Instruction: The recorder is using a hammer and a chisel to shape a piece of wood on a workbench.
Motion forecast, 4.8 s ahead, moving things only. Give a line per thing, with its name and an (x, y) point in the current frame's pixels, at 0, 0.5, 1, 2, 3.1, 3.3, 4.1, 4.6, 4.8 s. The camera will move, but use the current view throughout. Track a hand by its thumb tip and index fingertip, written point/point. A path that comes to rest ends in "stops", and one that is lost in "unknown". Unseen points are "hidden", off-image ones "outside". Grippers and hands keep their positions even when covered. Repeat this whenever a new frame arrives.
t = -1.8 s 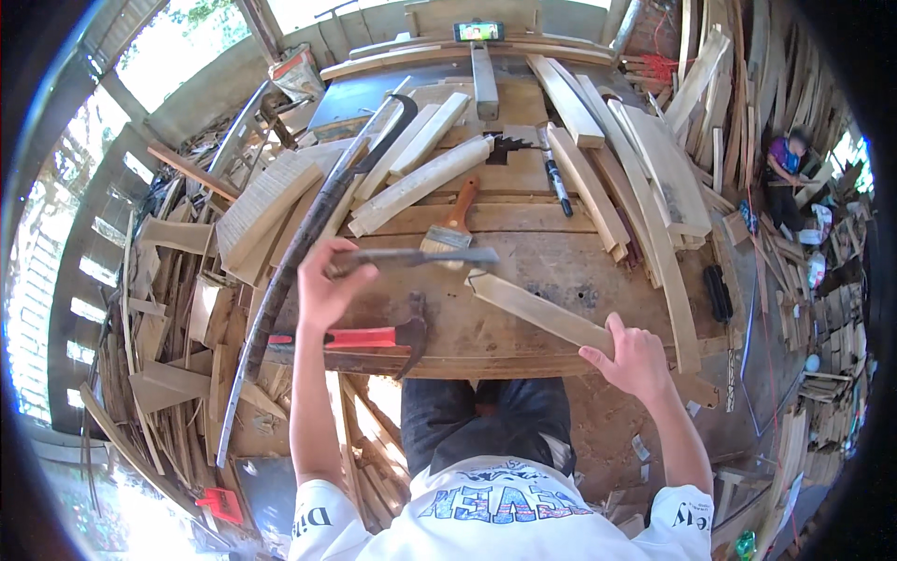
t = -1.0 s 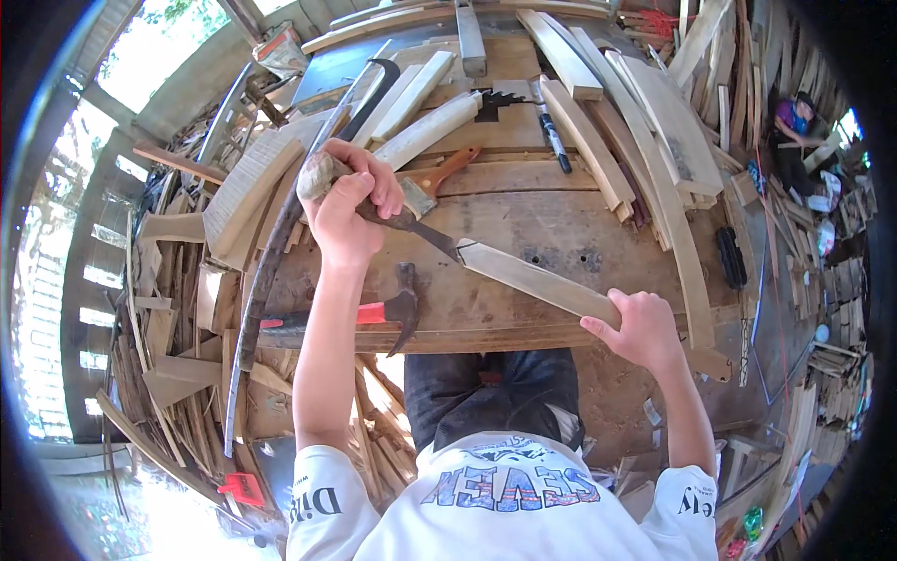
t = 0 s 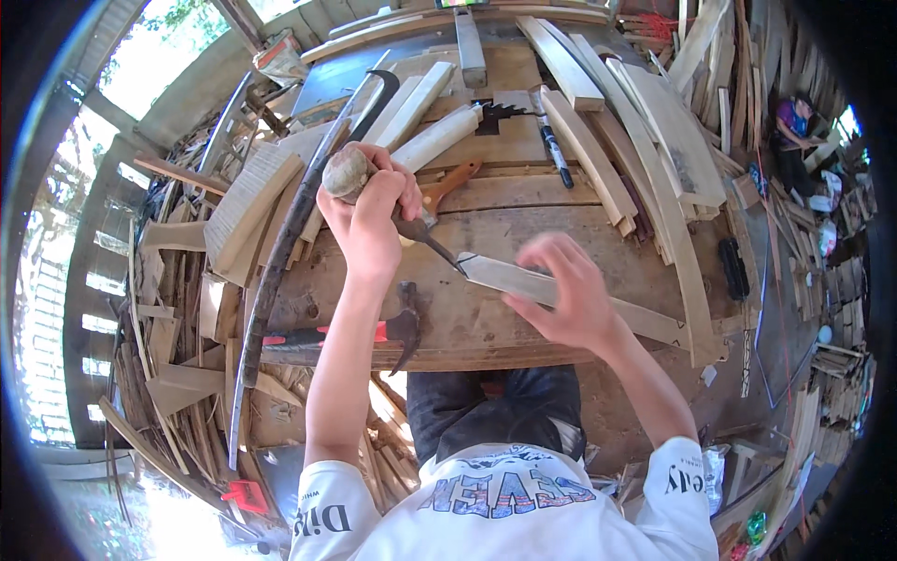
wooden-handled chisel: (402, 222) (388, 196) (369, 238) (392, 207) (418, 190) (427, 170) (471, 155) (486, 121) (469, 129)
red and black claw hammer: (367, 331) (367, 331) (367, 331) (182, 272) (97, 201) (209, 189) (300, 315) (384, 345) (383, 343)
left hand: (392, 174)/(389, 174) (406, 183)/(404, 175) (326, 289)/(299, 249) (163, 286)/(216, 295) (94, 200)/(150, 223) (189, 217)/(210, 274) (315, 333)/(316, 348) (393, 352)/(400, 366) (392, 337)/(384, 337)
right hand: (512, 297)/(527, 264) (388, 254)/(355, 202) (375, 270)/(340, 239) (389, 240)/(387, 229) (411, 225)/(407, 211) (420, 202)/(417, 185) (471, 148)/(466, 134) (511, 67)/(478, 83) (470, 96)/(450, 101)

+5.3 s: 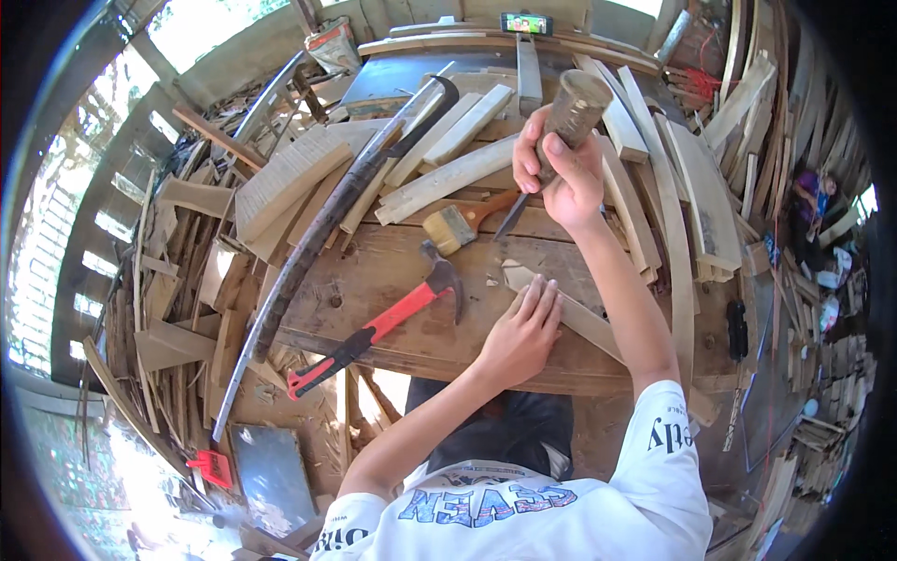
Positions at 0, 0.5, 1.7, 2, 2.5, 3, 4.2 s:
wooden-handled chisel: (547, 161) (521, 213) (502, 240) (496, 231) (486, 238) (484, 246) (476, 240)
red and black claw hammer: (390, 320) (390, 320) (390, 320) (390, 320) (392, 311) (184, 237) hidden
left hand: (552, 334)/(558, 299) (567, 359)/(548, 310) (565, 359)/(547, 310) (556, 356)/(544, 314) (401, 329)/(378, 303) (162, 246)/(216, 250) unknown
right hand: (552, 140)/(533, 140) (535, 217)/(502, 177) (520, 257)/(487, 251) (467, 262)/(471, 249) (459, 275)/(473, 260) (456, 276)/(476, 267) (449, 284)/(474, 269)

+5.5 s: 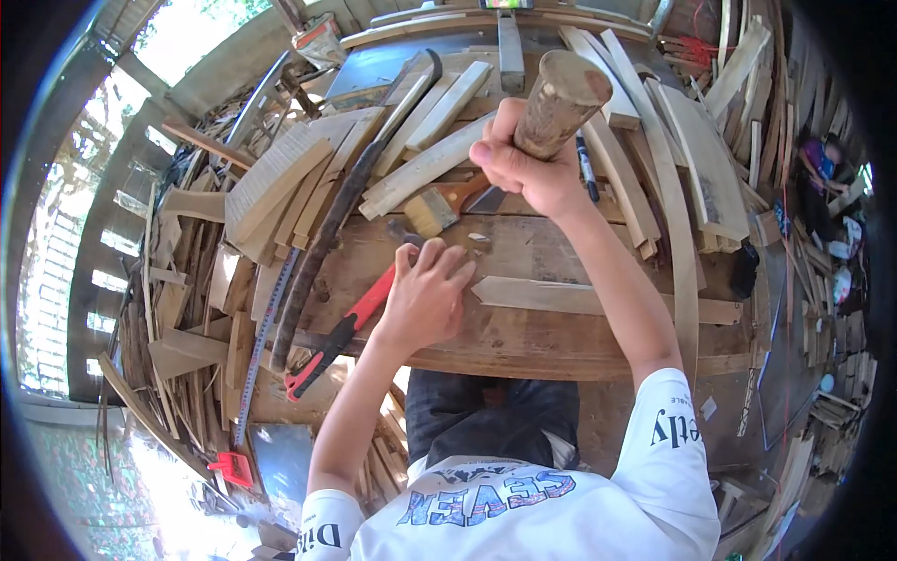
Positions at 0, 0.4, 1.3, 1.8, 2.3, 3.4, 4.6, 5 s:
wooden-handled chisel: (530, 143) (480, 195) (658, 240) (593, 340) (679, 292) (643, 319) (430, 272) (414, 297)
pointed wooden slat: (596, 300) (574, 304) (589, 325) (533, 345) (593, 323) (563, 328) (635, 311) (635, 311)
left hand: (449, 298)/(462, 271) (472, 283)/(484, 269) (456, 366)/(453, 354) (412, 376)/(407, 351) (415, 357)/(434, 336) (464, 355)/(440, 328) unknown
right hand: (474, 151)/(512, 158) (421, 207)/(450, 193) (545, 224)/(594, 238) (531, 323)/(570, 312) (678, 280)/(691, 287) (715, 320)/(694, 316) (457, 290)/(416, 242) (421, 332)/(402, 281)

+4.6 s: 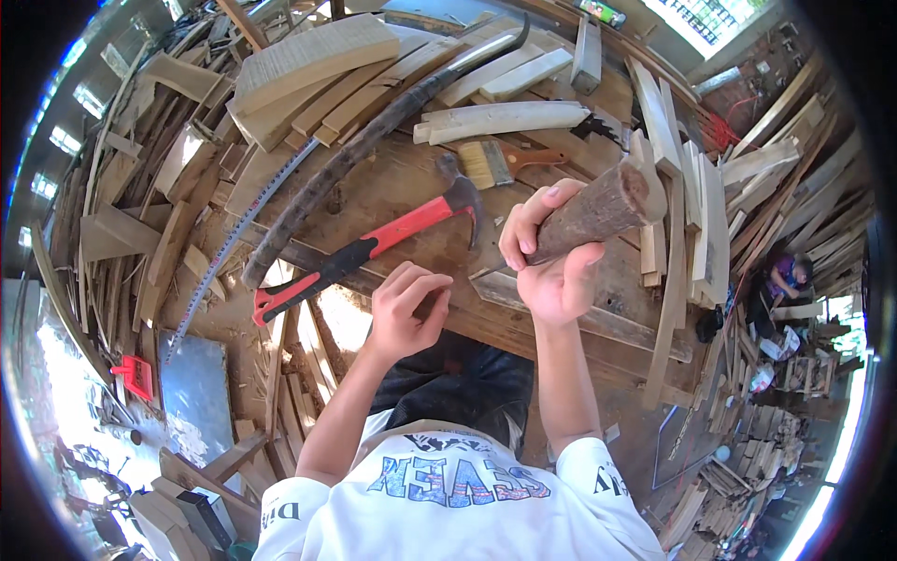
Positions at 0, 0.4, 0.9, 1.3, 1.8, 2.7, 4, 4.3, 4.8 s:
wooden-handled chisel: (561, 233) (539, 252) (524, 249) (528, 259) (515, 238) (533, 254) (518, 241) (518, 238) (508, 216)
red and black claw hammer: (381, 238) (381, 238) (381, 238) (381, 238) (365, 240) (123, 320) (143, 259) hidden (272, 300)
right hand: (605, 264)/(538, 194) (557, 293)/(509, 227) (550, 286)/(482, 259) (526, 305)/(489, 275) (550, 273)/(477, 258) (559, 284)/(490, 271) (533, 271)/(480, 270) (539, 266)/(482, 264) (530, 224)/(466, 227)

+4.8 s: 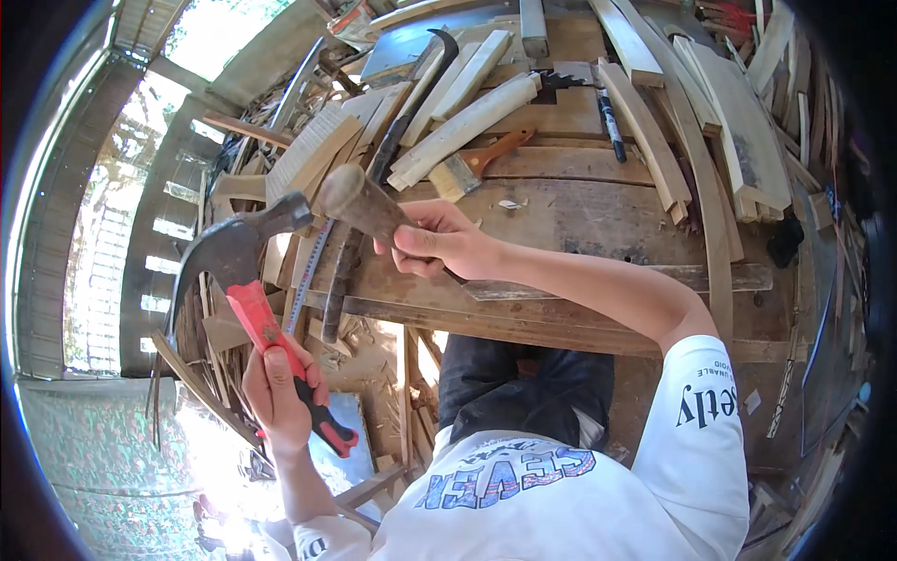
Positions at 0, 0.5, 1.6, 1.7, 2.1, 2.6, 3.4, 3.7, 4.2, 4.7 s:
wooden-handled chisel: (399, 233) (433, 185) (394, 248) (393, 251) (389, 254) (392, 248) (398, 247) (399, 247) (410, 236) (455, 166)
red and black claw hammer: (266, 334) (375, 354) (168, 363) (126, 391) (99, 346) (92, 372) (116, 294) (243, 324) (219, 306) (381, 280)
left hand: (267, 349)/(299, 364) (377, 359)/(392, 372) (168, 385)/(199, 363) (113, 401)/(146, 374) (90, 376)/(139, 362) (54, 349)/(103, 353) (115, 337)/(163, 356) (249, 364)/(266, 358) (222, 333)/(241, 347) (389, 286)/(378, 295)
right hand: (402, 234)/(381, 254) (449, 148)/(401, 181) (403, 259)/(390, 274) (397, 263)/(388, 277) (395, 269)/(384, 280) (403, 264)/(381, 273) (409, 260)/(386, 269) (409, 257)/(387, 269) (420, 239)/(392, 255) (469, 114)/(426, 144)

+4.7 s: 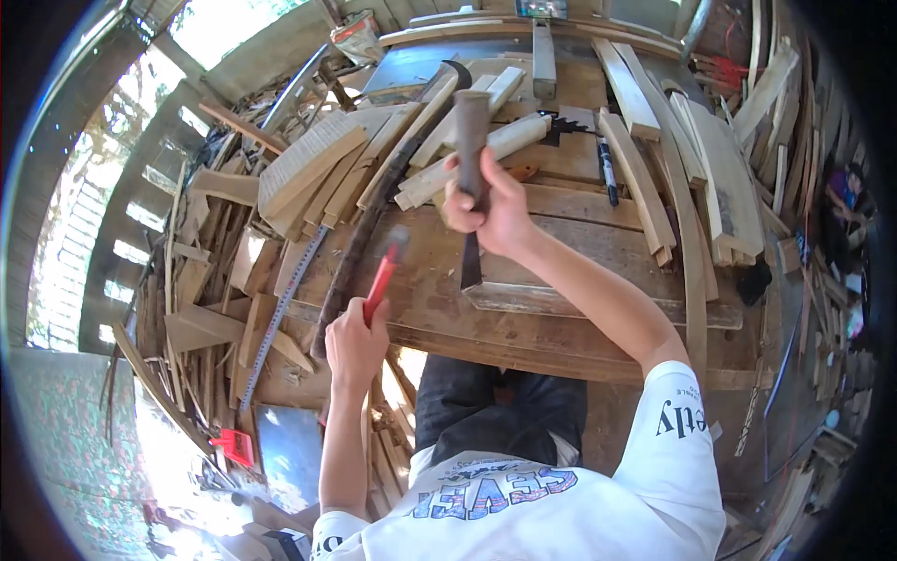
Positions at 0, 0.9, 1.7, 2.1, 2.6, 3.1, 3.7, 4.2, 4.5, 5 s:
wooden-handled chisel: (471, 194) (497, 266) (384, 268) (393, 256) (414, 231) (410, 248) stops
red and black claw hammer: (376, 297) (326, 314) stops
pointed wooden slat: (582, 304) (582, 304) (602, 322) (588, 336) (590, 337) (580, 321) (585, 324) (578, 334) (578, 345) (569, 337)
left hand: (383, 303)/(370, 312) (488, 360)/(483, 351) (356, 283)/(350, 298) (415, 279)/(392, 278) (421, 234)/(405, 223) (469, 345)/(458, 326) (461, 339)/(454, 354) (454, 349)/(441, 358) (468, 379)/(450, 376) (463, 354)/(468, 356)
right hand: (493, 147)/(446, 168) (529, 239)/(467, 268) (483, 330)/(499, 311) (466, 344)/(485, 339) (474, 351)/(495, 345) (498, 316)/(513, 315) (480, 343)/(504, 323) (470, 352)/(493, 335) (477, 375)/(497, 361) (475, 354)/(490, 338)

